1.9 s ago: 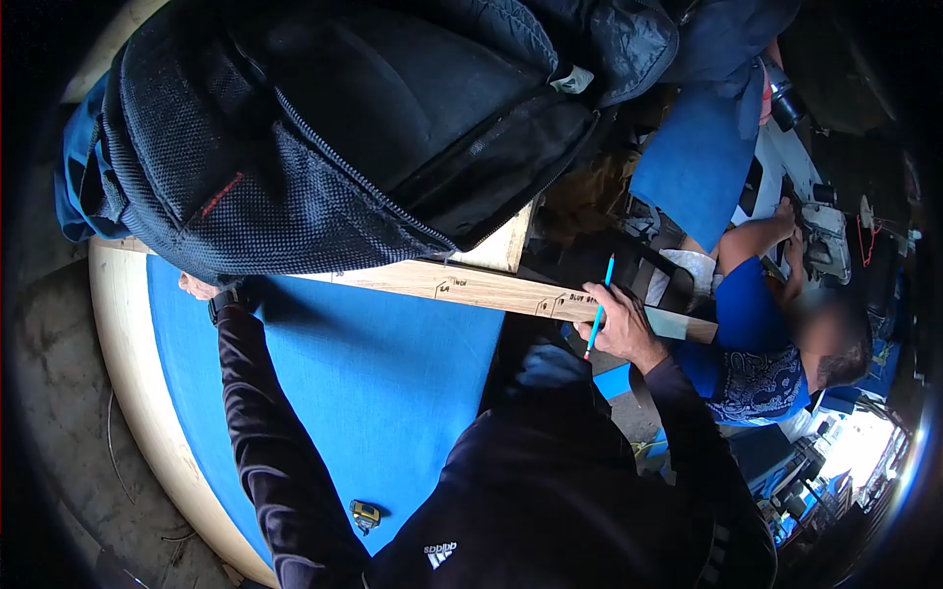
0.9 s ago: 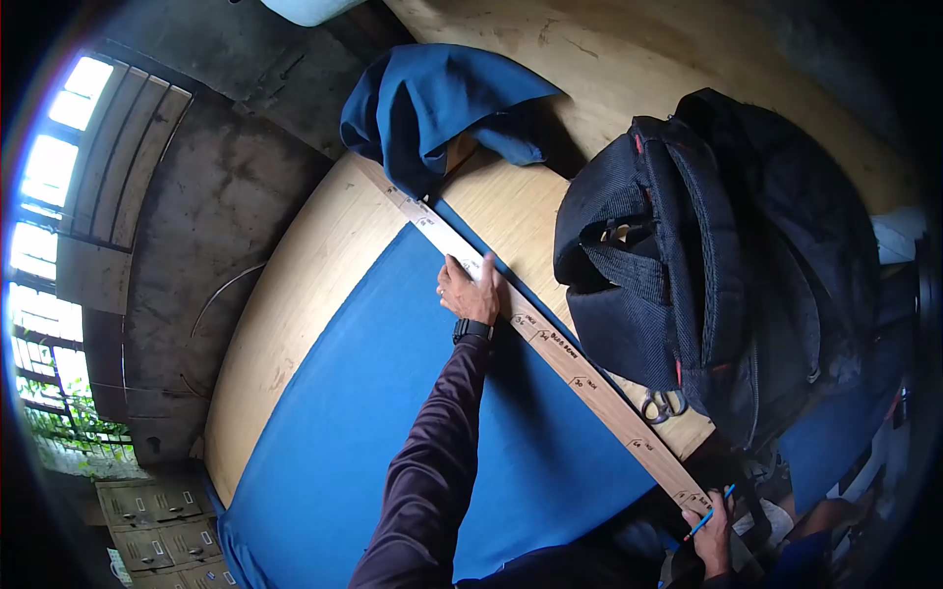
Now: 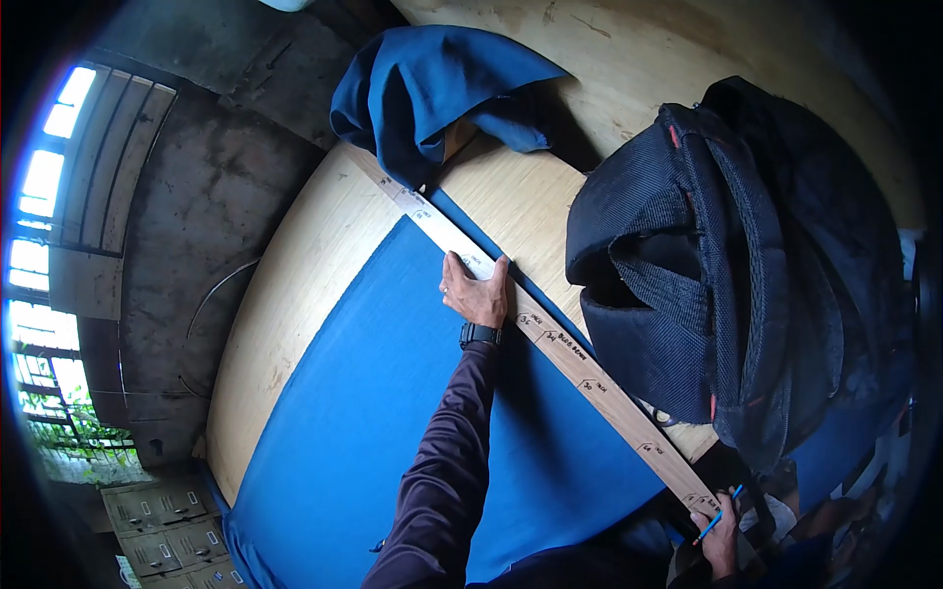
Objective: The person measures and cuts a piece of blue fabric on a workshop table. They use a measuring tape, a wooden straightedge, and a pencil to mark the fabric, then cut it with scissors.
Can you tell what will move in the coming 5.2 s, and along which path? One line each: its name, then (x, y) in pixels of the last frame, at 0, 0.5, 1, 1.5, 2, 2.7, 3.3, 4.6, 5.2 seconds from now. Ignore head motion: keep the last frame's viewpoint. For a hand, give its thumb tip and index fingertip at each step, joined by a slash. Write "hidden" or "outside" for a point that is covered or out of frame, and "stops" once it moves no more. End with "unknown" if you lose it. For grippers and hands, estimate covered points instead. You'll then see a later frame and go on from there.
light blue pencil: (718, 515) (733, 516) (475, 253) (445, 194) (525, 270) (534, 277) (567, 309) (629, 387) (735, 487)
left hand: (503, 261)/(449, 253) (482, 259)/(453, 248) (488, 265)/(460, 250) (481, 260)/(454, 248) (480, 261)/(451, 248) (479, 260)/(450, 248) stops
right hand: (695, 523)/(718, 496) (721, 513)/(739, 490) (456, 246)/(457, 239) (432, 198)/(436, 201) (511, 260)/(509, 266) (516, 276)/(515, 277) (539, 305)/(544, 307) (622, 388)/(627, 381) (721, 483)/(726, 482)

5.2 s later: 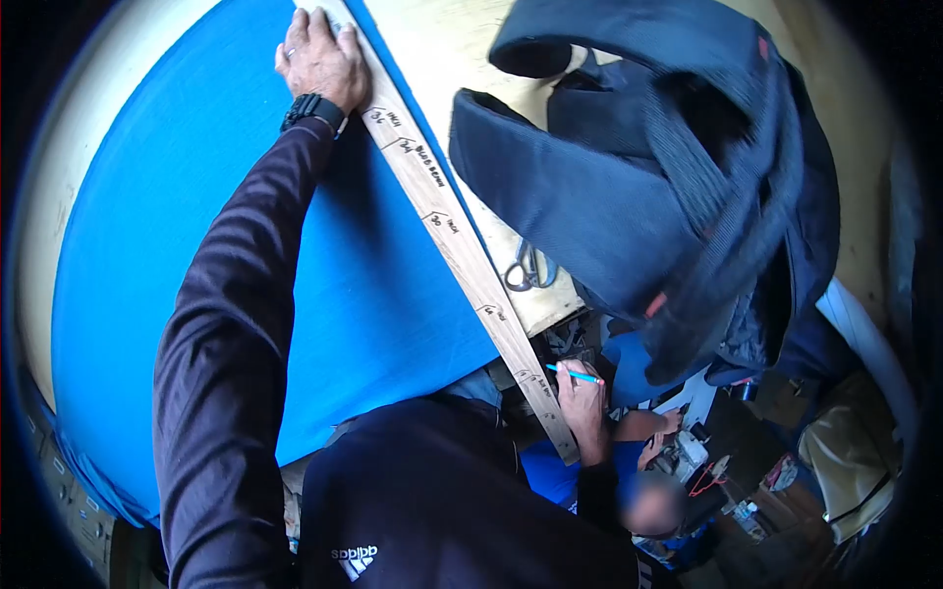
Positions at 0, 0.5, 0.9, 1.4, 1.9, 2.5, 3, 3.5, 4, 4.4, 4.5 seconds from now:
long wooden straightedge: (398, 135) (403, 142) (357, 188) (333, 258) (360, 348) (365, 443) (270, 411) (175, 414) (150, 407) stops
light blue pencil: (575, 374) (560, 375) (545, 379) (476, 379) (472, 422) (482, 504) (364, 515) (453, 491) (471, 467) hidden hidden
left hand: (349, 25)/(319, 7) (381, 36)/(332, 7) (305, 93)/(259, 75) (361, 300)/(381, 289) (433, 408)/(440, 389) (402, 468)/(413, 456) (243, 461)/(255, 448) (209, 453)/(203, 444) (302, 449)/(287, 443) (356, 423)/(349, 414) (365, 416)/(358, 407)
right hand: (562, 366)/(563, 366) (543, 365)/(536, 366) (536, 371)/(529, 370) (460, 380)/(456, 361) (449, 425)/(440, 402) (464, 507)/(458, 492) (352, 520)/(346, 507) (444, 492)/(443, 485) (465, 466)/(466, 460) (484, 454)/(484, 453) (487, 443)/(485, 442)

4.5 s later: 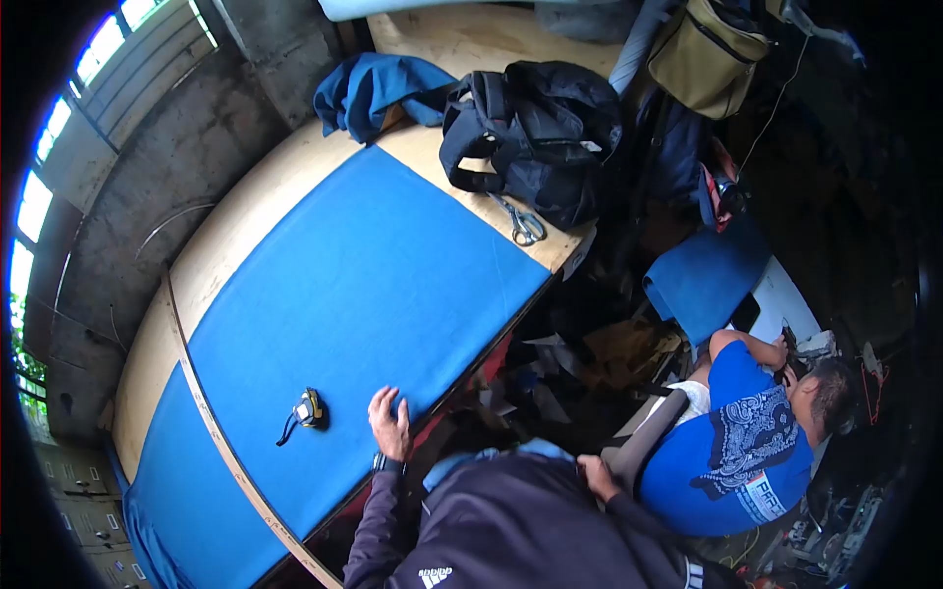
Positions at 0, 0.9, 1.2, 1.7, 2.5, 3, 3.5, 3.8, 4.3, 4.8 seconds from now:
large metal scissors: (520, 221) (515, 221) (556, 264) (596, 302) (570, 287) (566, 286) (556, 278) (552, 275) (543, 268) (537, 264)
left hand: (403, 403)/(394, 391) (484, 312)/(472, 295) (518, 283)/(509, 264) (536, 289)/(530, 273) stops
right hand: (576, 468)/(575, 469) (523, 234)/(526, 222) (564, 280)/(577, 283) (609, 316)/(626, 314) (565, 292)/(583, 295) (563, 295)/(581, 297) (558, 289)/(579, 292) (552, 285)/(573, 288) (545, 279)/(565, 280) (537, 273)/(558, 278)

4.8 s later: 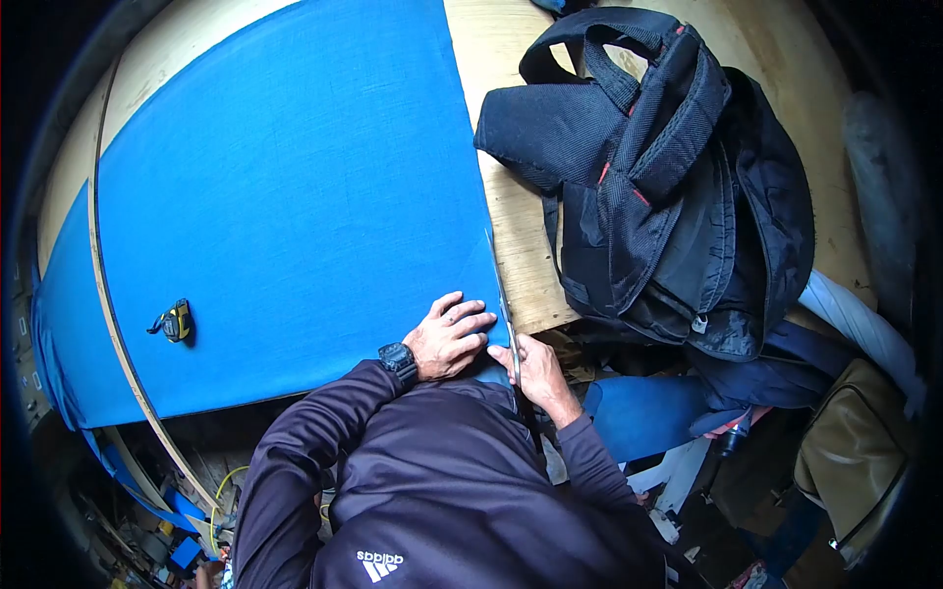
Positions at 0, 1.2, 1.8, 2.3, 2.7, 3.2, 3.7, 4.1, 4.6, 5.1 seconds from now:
large metal scissors: (507, 315) (501, 282) (498, 268) (496, 254) (497, 250) (490, 228) (485, 211) (487, 217) (488, 217) (487, 234)
left hand: (474, 353)/(485, 340) (474, 353)/(485, 339) (474, 353)/(484, 340) (474, 354)/(484, 338) (474, 354)/(484, 340) (473, 354)/(482, 341) (473, 355)/(481, 341) (472, 348)/(477, 330) (370, 62)/(357, 40) (378, 61)/(357, 37)
right hand: (490, 350)/(511, 361) (488, 325)/(510, 337) (484, 306)/(504, 321) (483, 294)/(501, 311) (483, 289)/(500, 303) (473, 267)/(496, 288) (469, 246)/(490, 271) (470, 253)/(489, 273) (470, 254)/(489, 276) (471, 279)/(484, 274)

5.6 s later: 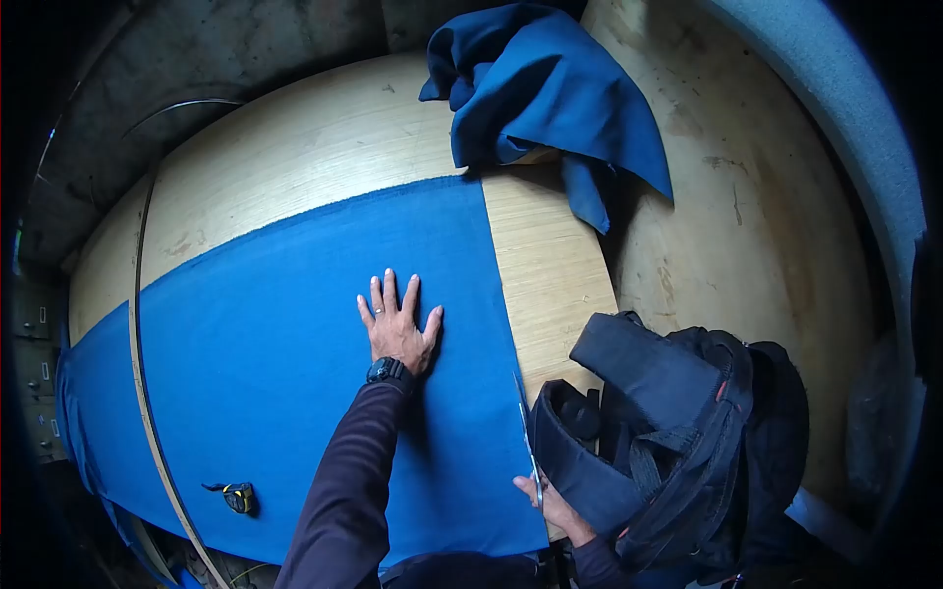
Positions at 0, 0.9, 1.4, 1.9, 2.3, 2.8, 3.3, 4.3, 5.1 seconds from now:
large metal scissors: (529, 442) (529, 441) (530, 442) (530, 443) (531, 441) (529, 431) (523, 409) (510, 365) (509, 368)
right hand: (516, 484)/(533, 481) (519, 481)/(532, 469) (519, 482)/(529, 479) (521, 482)/(532, 475) (524, 480)/(534, 475) (512, 459)/(529, 463) (513, 441)/(528, 456) (494, 402)/(517, 418) (496, 397)/(517, 419)

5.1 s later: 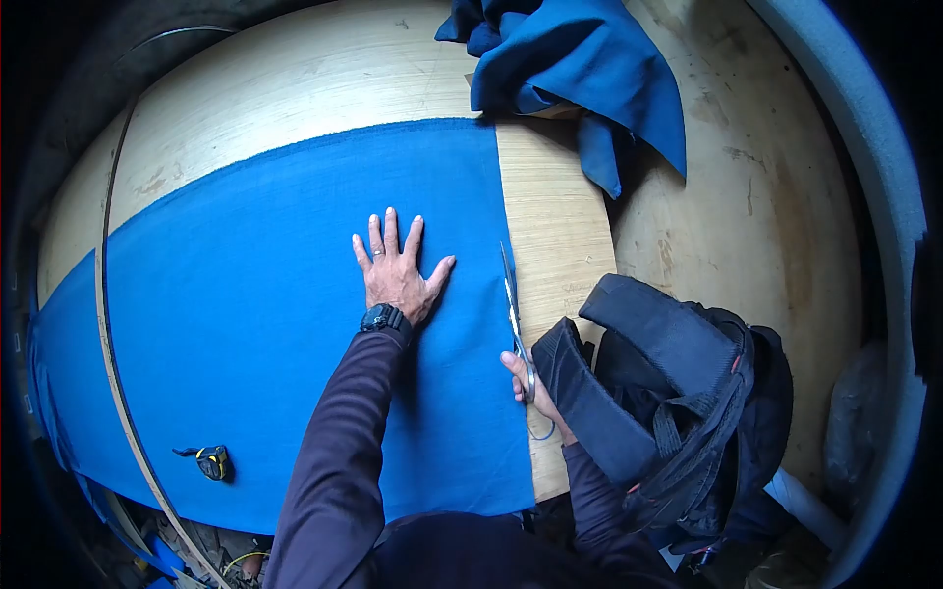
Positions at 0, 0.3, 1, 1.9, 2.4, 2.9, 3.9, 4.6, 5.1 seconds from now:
large metal scissors: (514, 322) (514, 318) (513, 304) (481, 344) (571, 299) (524, 334) (514, 284) (485, 331) (488, 267)
right hand: (501, 352)/(518, 376) (498, 349)/(518, 375) (495, 330)/(508, 350) (471, 362)/(456, 391) (566, 301)/(555, 332) (510, 374)/(522, 387) (496, 311)/(516, 337) (471, 355)/(470, 389) (487, 277)/(486, 323)

